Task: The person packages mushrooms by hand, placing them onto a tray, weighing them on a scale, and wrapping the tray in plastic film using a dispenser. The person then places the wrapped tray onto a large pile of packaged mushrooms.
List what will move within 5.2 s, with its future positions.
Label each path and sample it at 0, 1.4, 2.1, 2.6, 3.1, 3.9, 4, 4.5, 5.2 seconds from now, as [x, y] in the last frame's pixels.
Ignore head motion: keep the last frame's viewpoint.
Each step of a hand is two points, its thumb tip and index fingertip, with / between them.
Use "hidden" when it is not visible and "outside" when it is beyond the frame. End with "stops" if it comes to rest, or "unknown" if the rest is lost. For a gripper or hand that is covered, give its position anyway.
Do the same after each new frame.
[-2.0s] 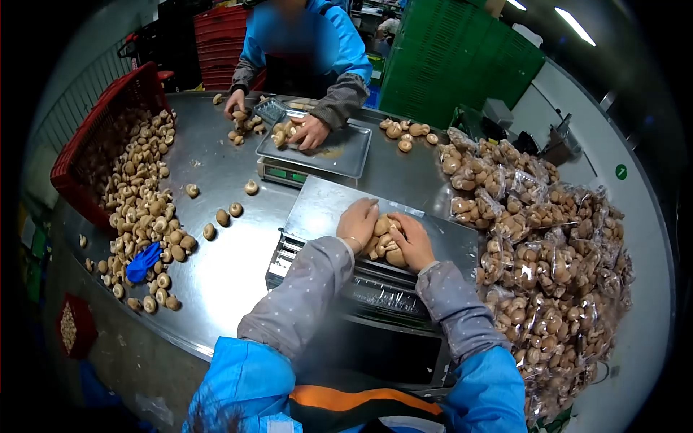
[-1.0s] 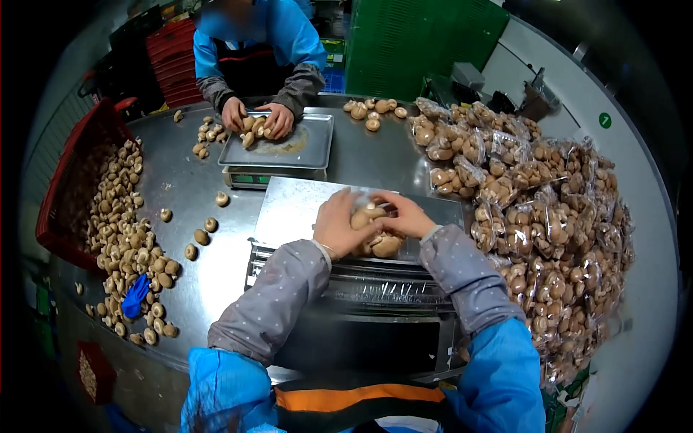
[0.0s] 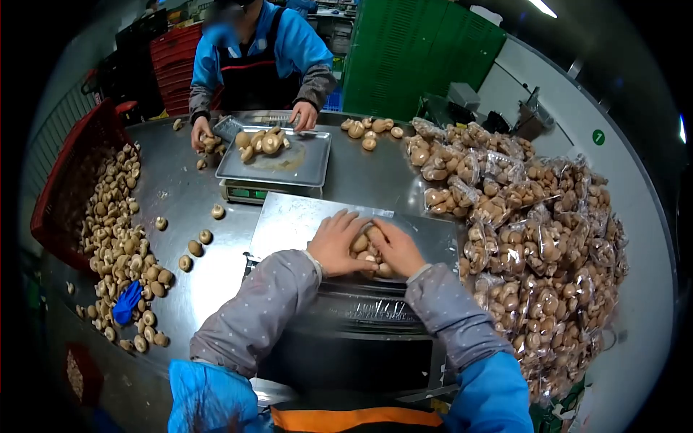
clear tray of brown mushrooms: [369, 249] [373, 251] [373, 251] [366, 273] [359, 367] [357, 371] [355, 372] [356, 372] [379, 419]
clear plastic wrapping film: [377, 311] [379, 309] [367, 234] [366, 268] [355, 351] [355, 358] [354, 358] [367, 303] [367, 303]
left hand: [371, 263]/[366, 219] [272, 300]/[287, 295] [317, 203]/[319, 200] [342, 244]/[334, 260] [321, 359]/[300, 357] [304, 338]/[300, 342] [293, 337]/[295, 346] [332, 352]/[334, 347] [407, 412]/[413, 408]
right hand: [373, 238]/[375, 221] [471, 321]/[460, 314] [419, 218]/[423, 216] [404, 246]/[398, 263] [393, 360]/[397, 371] [427, 357]/[423, 367] [428, 359]/[424, 368] [385, 362]/[386, 362] outside/[423, 401]

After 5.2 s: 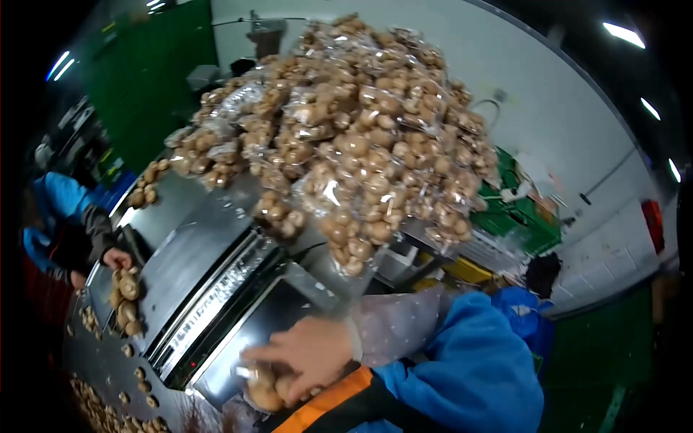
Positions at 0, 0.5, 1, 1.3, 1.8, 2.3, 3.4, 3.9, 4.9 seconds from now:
clear tray of brown mushrooms: [273, 384] [479, 173] hidden hidden hidden hidden hidden hidden hidden
clear tray of brown mushrooms: [92, 276] [92, 276] [92, 276] [129, 291] [148, 289] [184, 263] [179, 256] [176, 271] [184, 271]
left hand: [291, 359]/[303, 348] [311, 321]/[318, 320] [228, 330]/[236, 328] [116, 311]/[99, 317] [127, 291]/[120, 287] [165, 275]/[155, 262] [174, 283]/[144, 261] [170, 286]/[136, 270] [176, 301]/[147, 261]
right hand: [299, 396]/[249, 350] [490, 164]/[489, 165] [478, 157]/[480, 156] [236, 199]/[230, 184] [121, 285]/[119, 281] [175, 284]/[159, 266] [149, 259]/[136, 238] [147, 274]/[141, 271] [190, 273]/[160, 253]

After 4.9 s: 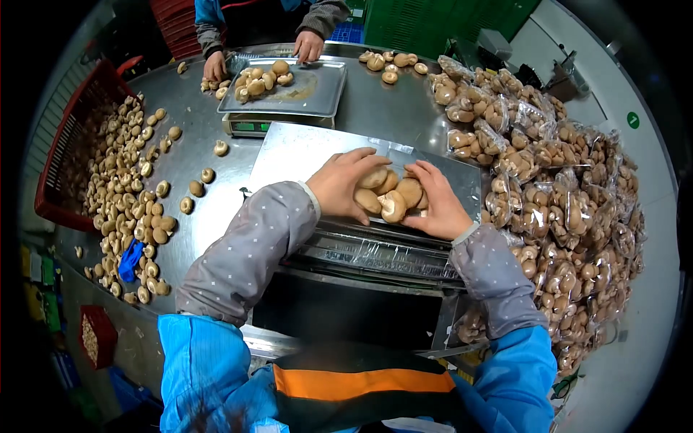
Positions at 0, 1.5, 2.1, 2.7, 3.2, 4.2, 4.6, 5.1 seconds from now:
clear tray of brown mushrooms: [390, 195] [386, 195] [389, 189] [390, 196] [395, 197] [393, 198] [390, 228] [364, 332]
clear plastic wrapping film: [374, 255] [374, 255] [374, 255] [374, 255] [376, 252] [394, 186] [391, 220] [371, 304]
left hand: [364, 220]/[386, 158] [374, 208]/[382, 155] [386, 201]/[385, 159] [382, 180]/[379, 154] [276, 233]/[305, 228] [368, 156]/[359, 158] [369, 171]/[360, 203] [342, 304]/[324, 303]
right hand: [408, 219]/[408, 171] [399, 212]/[399, 200] [395, 217]/[401, 171] [404, 234]/[410, 179] [475, 266]/[463, 262] [433, 164]/[434, 177] [432, 196]/[428, 220] [400, 314]/[412, 321]

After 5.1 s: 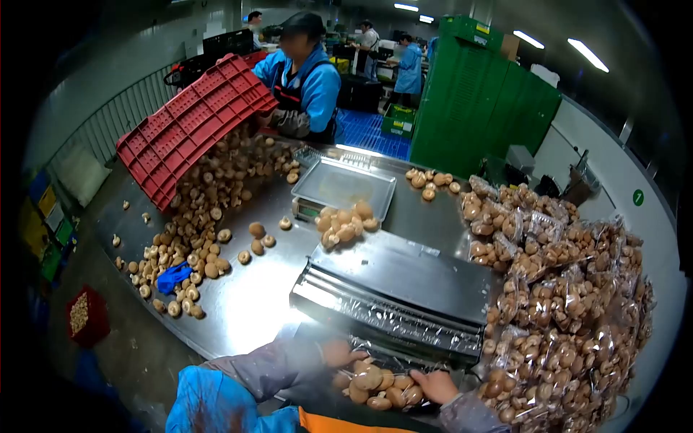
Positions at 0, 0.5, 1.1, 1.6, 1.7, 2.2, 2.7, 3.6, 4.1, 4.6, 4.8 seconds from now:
clear tray of brown mushrooms: [379, 385] [374, 387] [385, 414] [388, 432] [382, 427] [625, 334] hidden hidden hidden hidden hidden
clear tray of brown mushrooms: [345, 224] [345, 224] [345, 224] [345, 224] [345, 224] [345, 224] [345, 224] [427, 279] [422, 276] stops
clear plastic wrapping film: [388, 368] [373, 369] [403, 324] [403, 324] [403, 324] [403, 324] [403, 324] [403, 324] [408, 326] [426, 278] [421, 268]
left hand: [367, 356]/[350, 357] [323, 343]/[321, 353] [386, 385]/[384, 388] [416, 420]/[422, 419] [413, 410]/[416, 412] [402, 388]/[404, 390] [358, 289]/[351, 283] [422, 285]/[426, 259] [338, 288]/[357, 287] [354, 211]/[367, 218] [393, 220]/[396, 220]
right hand: [413, 374]/[420, 385] [440, 381]/[433, 395] [404, 395]/[390, 400] [410, 411]/[409, 388] outside/[413, 396] [633, 339]/[635, 344] [619, 320]/[626, 313] [427, 283]/[432, 258] [484, 338]/[474, 330] [536, 274]/[526, 282] [484, 249]/[481, 248]

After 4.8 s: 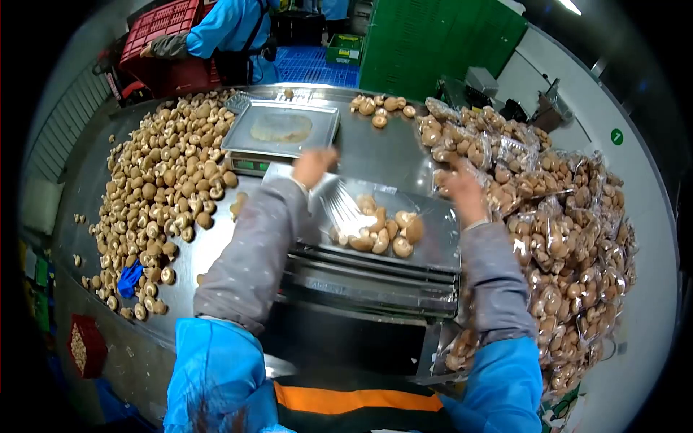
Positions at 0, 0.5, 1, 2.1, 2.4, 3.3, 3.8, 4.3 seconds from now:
clear tray of brown mushrooms: [376, 226] [374, 228] [351, 351] [346, 364] outside [605, 313] [630, 295] [630, 295]
clear plastic wrapping film: [377, 211] [382, 221] [360, 328] [354, 273] stops
left hand: [332, 161]/[336, 160] [354, 186]/[347, 213] [332, 313]/[309, 325] [321, 337]/[322, 334] [372, 424]/[390, 405] [370, 363]/[374, 366] stops
right hand: [451, 185]/[447, 184] [416, 207]/[408, 226] [391, 329]/[394, 346] [377, 344]/[370, 345] [347, 407]/[341, 403] [609, 318]/[608, 307] [589, 263]/[580, 253] [540, 313]/[530, 294]

